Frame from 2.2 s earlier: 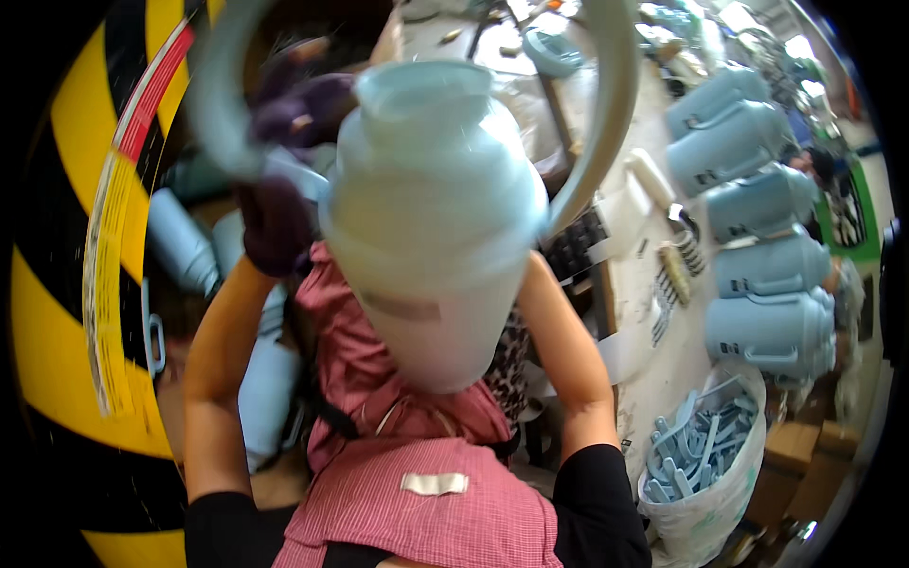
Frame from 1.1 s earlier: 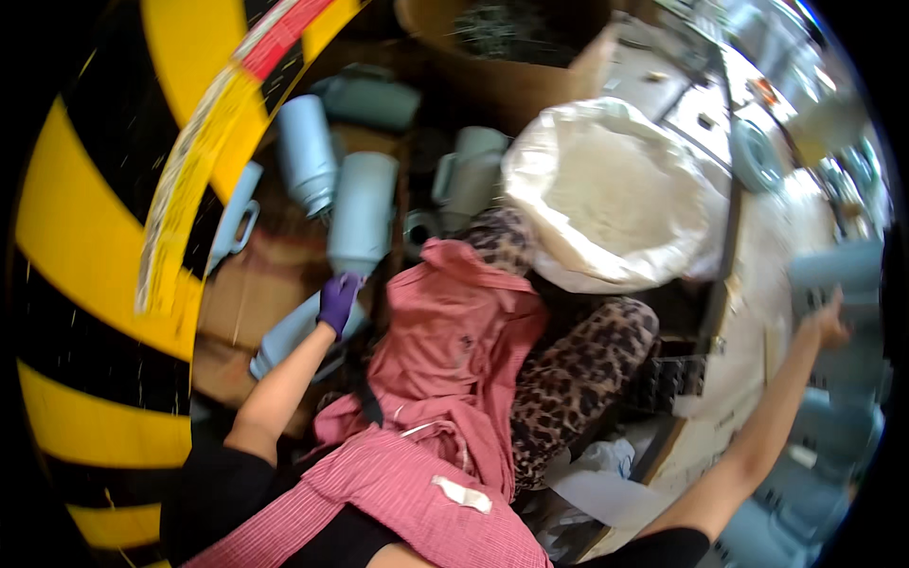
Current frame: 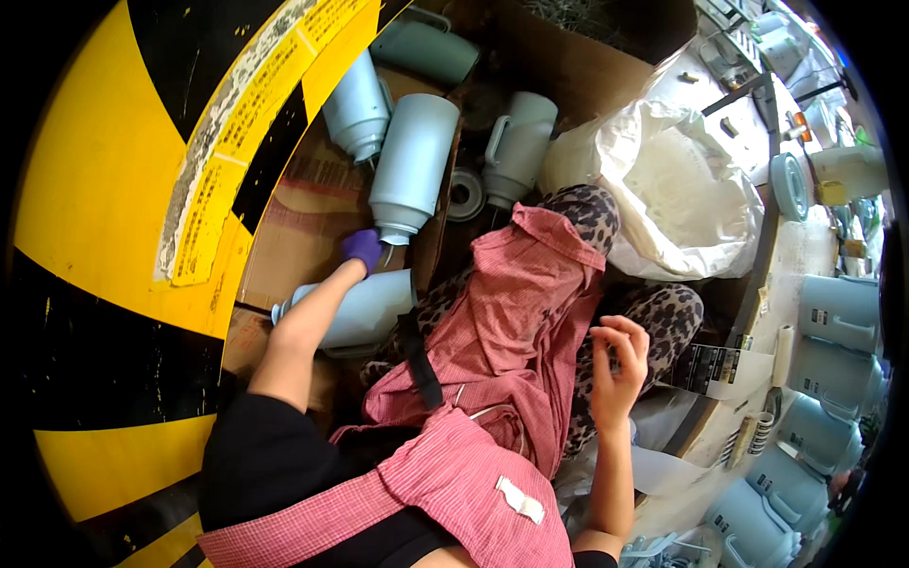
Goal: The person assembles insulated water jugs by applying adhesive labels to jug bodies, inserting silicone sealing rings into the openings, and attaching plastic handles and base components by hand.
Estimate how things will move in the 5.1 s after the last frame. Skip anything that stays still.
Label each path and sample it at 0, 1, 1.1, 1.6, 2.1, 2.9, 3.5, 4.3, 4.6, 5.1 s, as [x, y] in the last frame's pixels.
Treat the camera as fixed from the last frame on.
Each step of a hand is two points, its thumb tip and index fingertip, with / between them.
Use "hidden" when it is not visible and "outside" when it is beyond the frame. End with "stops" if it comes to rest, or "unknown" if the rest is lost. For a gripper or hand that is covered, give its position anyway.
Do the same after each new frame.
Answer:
light blue jug body: [413, 163] [566, 466] [577, 460] hidden [564, 134] [653, 400] [632, 379] [632, 391] [619, 380] [639, 364]
white silicone sealing ring: hidden hidden hidden hidden hidden [704, 410] [654, 388] [641, 400] [633, 400] [641, 381]
left hand: [382, 241]/[376, 241] [604, 475]/[742, 356] [610, 492]/[737, 378] unknown
right hand: [599, 341]/[598, 333] [615, 465]/[656, 424] [618, 464]/[656, 434] [796, 292]/[840, 260] [670, 227]/[671, 224] [704, 420]/[718, 415] [656, 403]/[672, 383] [622, 430]/[625, 419] [626, 440]/[635, 423] [703, 409]/[705, 400]

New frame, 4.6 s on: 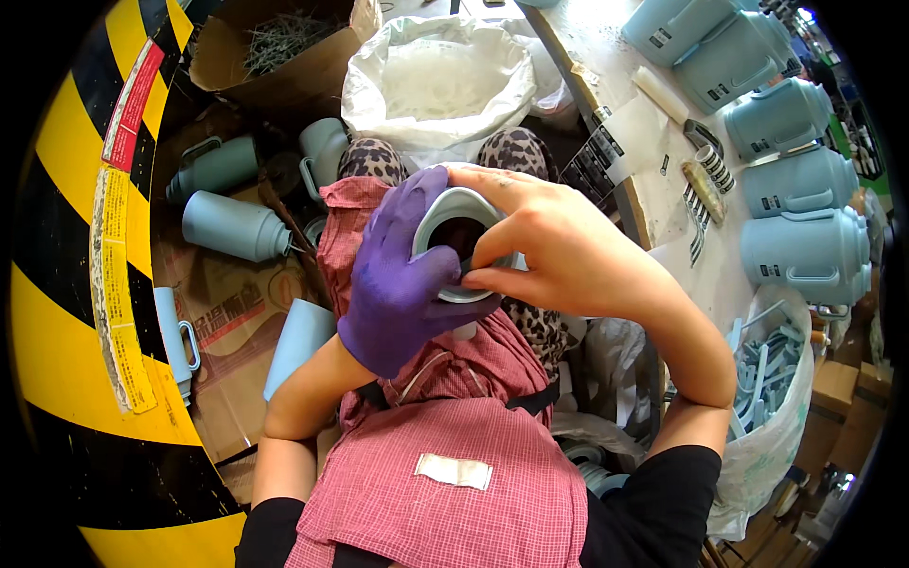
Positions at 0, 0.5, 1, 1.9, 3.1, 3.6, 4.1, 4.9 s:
light blue jug body: [457, 241] [456, 212] [418, 223] [453, 212] [427, 235] [432, 225] [463, 200] [450, 208]
white silicone sealing ring: [459, 241] [441, 221] hidden hidden hidden hidden hidden hidden
rectangular product label: hidden hidden [623, 157] [478, 307] [469, 338] hidden hidden hidden
narrow black logo sticker: hidden hidden hidden hidden [685, 250] [689, 250] [521, 266] [467, 146]
left hand: [489, 286]/[454, 256] [477, 274]/[439, 245] [366, 78]/[383, 89] [466, 340]/[448, 267] [360, 103]/[371, 102] [443, 79]/[415, 76] [430, 168]/[442, 158] [446, 139]/[431, 140]
right hand: [480, 277]/[480, 257] [563, 188]/[557, 181] [620, 152]/[630, 150] [492, 292]/[502, 259] [684, 243]/[691, 233] [694, 241]/[697, 238] [548, 269]/[557, 260] [482, 145]/[486, 144]

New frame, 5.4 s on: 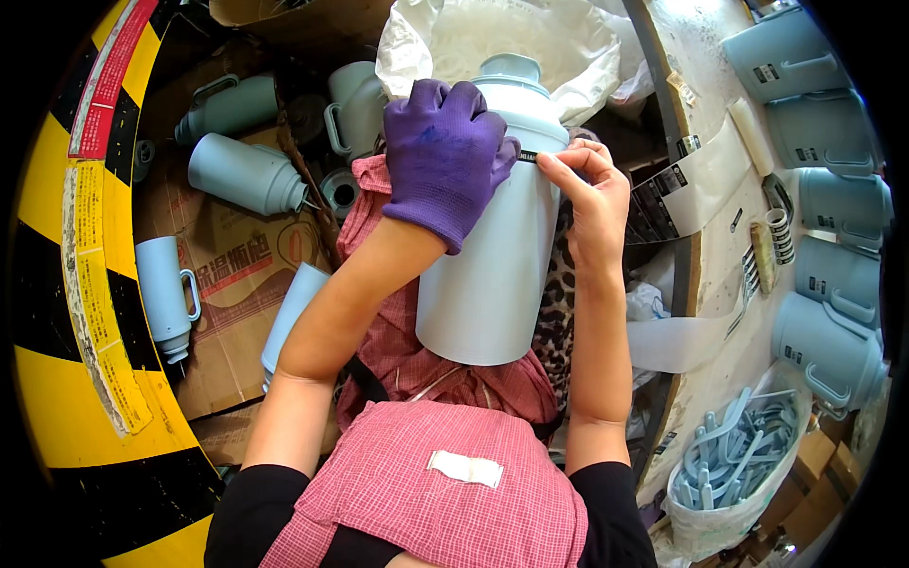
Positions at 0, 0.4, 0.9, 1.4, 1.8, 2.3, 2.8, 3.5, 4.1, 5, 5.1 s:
light blue jug body: [490, 227] [489, 227] [493, 235] [462, 259] [485, 290] [462, 271] [442, 249] [466, 206] [521, 322] [470, 430] [458, 431]
narrow black logo sticker: [525, 155] [512, 153] [517, 169] [462, 203] [496, 247] hidden hidden hidden hidden hidden hidden
round light blue jug base: hidden hidden hidden hidden hidden [585, 512] [564, 514] [679, 415] [704, 318] hidden hidden
light blue U-shaped carry handle: hidden hidden hidden hidden hidden hidden hidden hidden hidden [825, 368] [867, 360]
left hand: [506, 141]/[487, 135] [480, 149]/[439, 99] [469, 158]/[462, 114] [428, 65]/[416, 36] [528, 89]/[500, 106] [435, 101]/[480, 48] [331, 106]/[384, 39] [277, 197]/[307, 180] [296, 286]/[290, 234] [227, 541]/[223, 440] [360, 514]/[284, 461]
right hand: [542, 159]/[549, 164] [528, 161]/[557, 123] [501, 192]/[556, 124] [482, 266]/[516, 146] [519, 312]/[584, 197] [551, 475]/[568, 465] [577, 520]/[607, 519] [730, 467]/[724, 420] [701, 361]/[687, 327] [805, 439]/[815, 429] [823, 437]/[836, 425]

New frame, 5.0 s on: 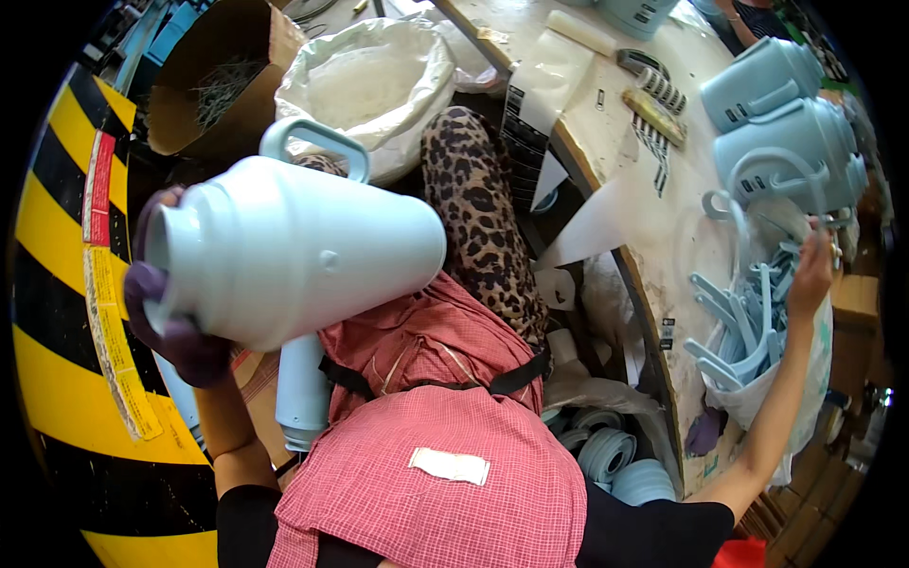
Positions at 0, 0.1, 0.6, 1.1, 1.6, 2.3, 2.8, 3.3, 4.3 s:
light blue jug body: [298, 253] [311, 277] [345, 301] [365, 332] [388, 345] [377, 134] [732, 33] [699, 21] [699, 21]
light blue U-shaped carry handle: [778, 159] [797, 103] [372, 54] [345, 138] [344, 162] [211, 180] hidden hidden hidden
left hand: [154, 360]/[167, 272] [268, 386]/[212, 338] [360, 373]/[290, 357] [242, 282]/[252, 230] [345, 284]/[364, 252] [252, 121]/[236, 87] [284, 294]/[281, 280] [307, 246]/[280, 233] [281, 280]/[282, 291]
right hand: [812, 237]/[815, 220] [818, 208]/[823, 188] [488, 166]/[514, 92] [471, 204]/[479, 142] [495, 213]/[509, 151] [428, 86]/[406, 94] [741, 61]/[762, 69] [651, 20]/[677, 14] [489, 192]/[483, 146]

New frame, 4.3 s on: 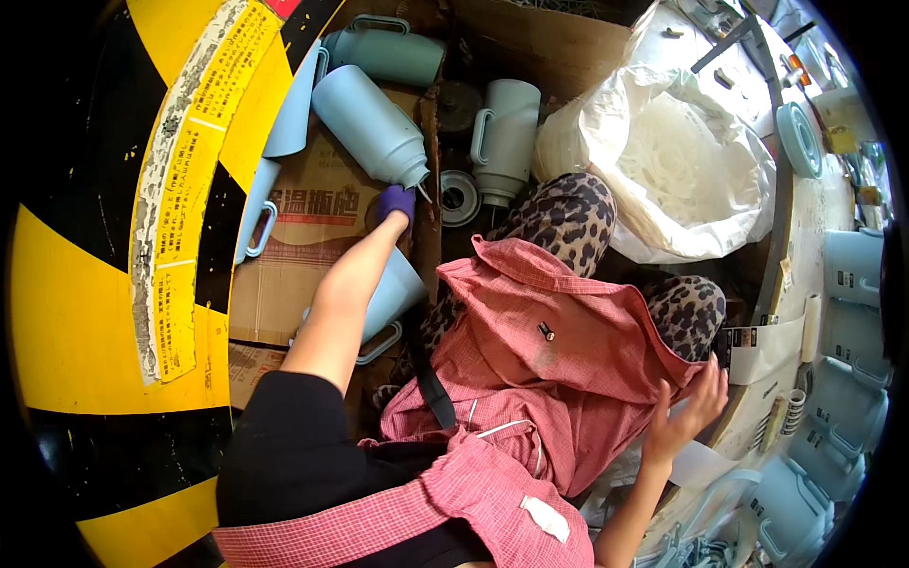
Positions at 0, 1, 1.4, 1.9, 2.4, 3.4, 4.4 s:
light blue jug body: [369, 125] [616, 438] [585, 470] hidden outside [645, 380] [634, 369]
white silicone sealing ring: hidden hidden hidden hidden hidden [691, 151] [655, 400]
left hand: [416, 186]/[405, 193] [745, 486]/[796, 360] [654, 496]/[723, 420] unknown
right hand: [673, 382]/[711, 363] [772, 438]/[802, 368] [668, 477]/[682, 445] [832, 366]/[885, 318] [605, 283]/[628, 247] [694, 160]/[694, 170] [650, 440]/[687, 420]

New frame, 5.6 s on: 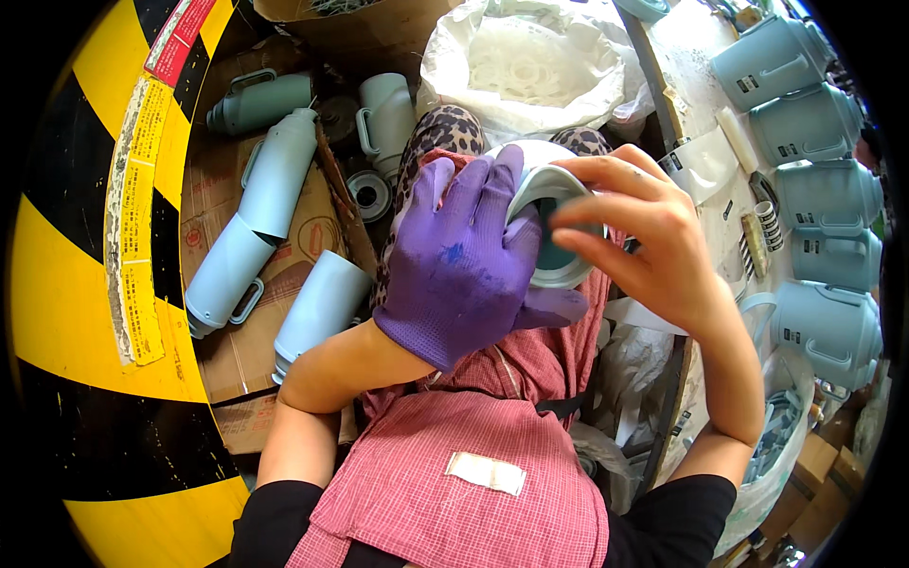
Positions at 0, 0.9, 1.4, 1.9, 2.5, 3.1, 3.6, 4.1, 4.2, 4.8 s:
light blue jug body: [540, 216] [507, 141] [534, 210] [534, 210] [534, 210] [534, 210] [534, 210] [520, 215] [519, 217] [519, 222]
rectangular product label: hidden hidden hidden hidden hidden hidden [704, 174] [536, 318] [528, 313] [520, 303]
wide strip of product labels: [696, 168] [696, 168] [673, 176] [679, 197] [699, 203] [689, 198] [677, 205] stops
left hand: [572, 292]/[529, 202] [496, 38]/[476, 50] [674, 168]/[648, 163] [667, 212]/[654, 216] [696, 198]/[682, 218] [540, 71]/[533, 57] [490, 97]/[486, 77] [497, 333]/[503, 267] [495, 332]/[504, 274] [497, 326]/[523, 318]
right hand: [572, 247]/[573, 229] [726, 135]/[718, 112] [730, 159]/[734, 138] [715, 159]/[721, 138] [712, 161]/[724, 151] [701, 166]/[708, 162] [703, 175]/[706, 176] [557, 311]/[566, 278] [547, 307]/[558, 279] [540, 307]/[562, 281]

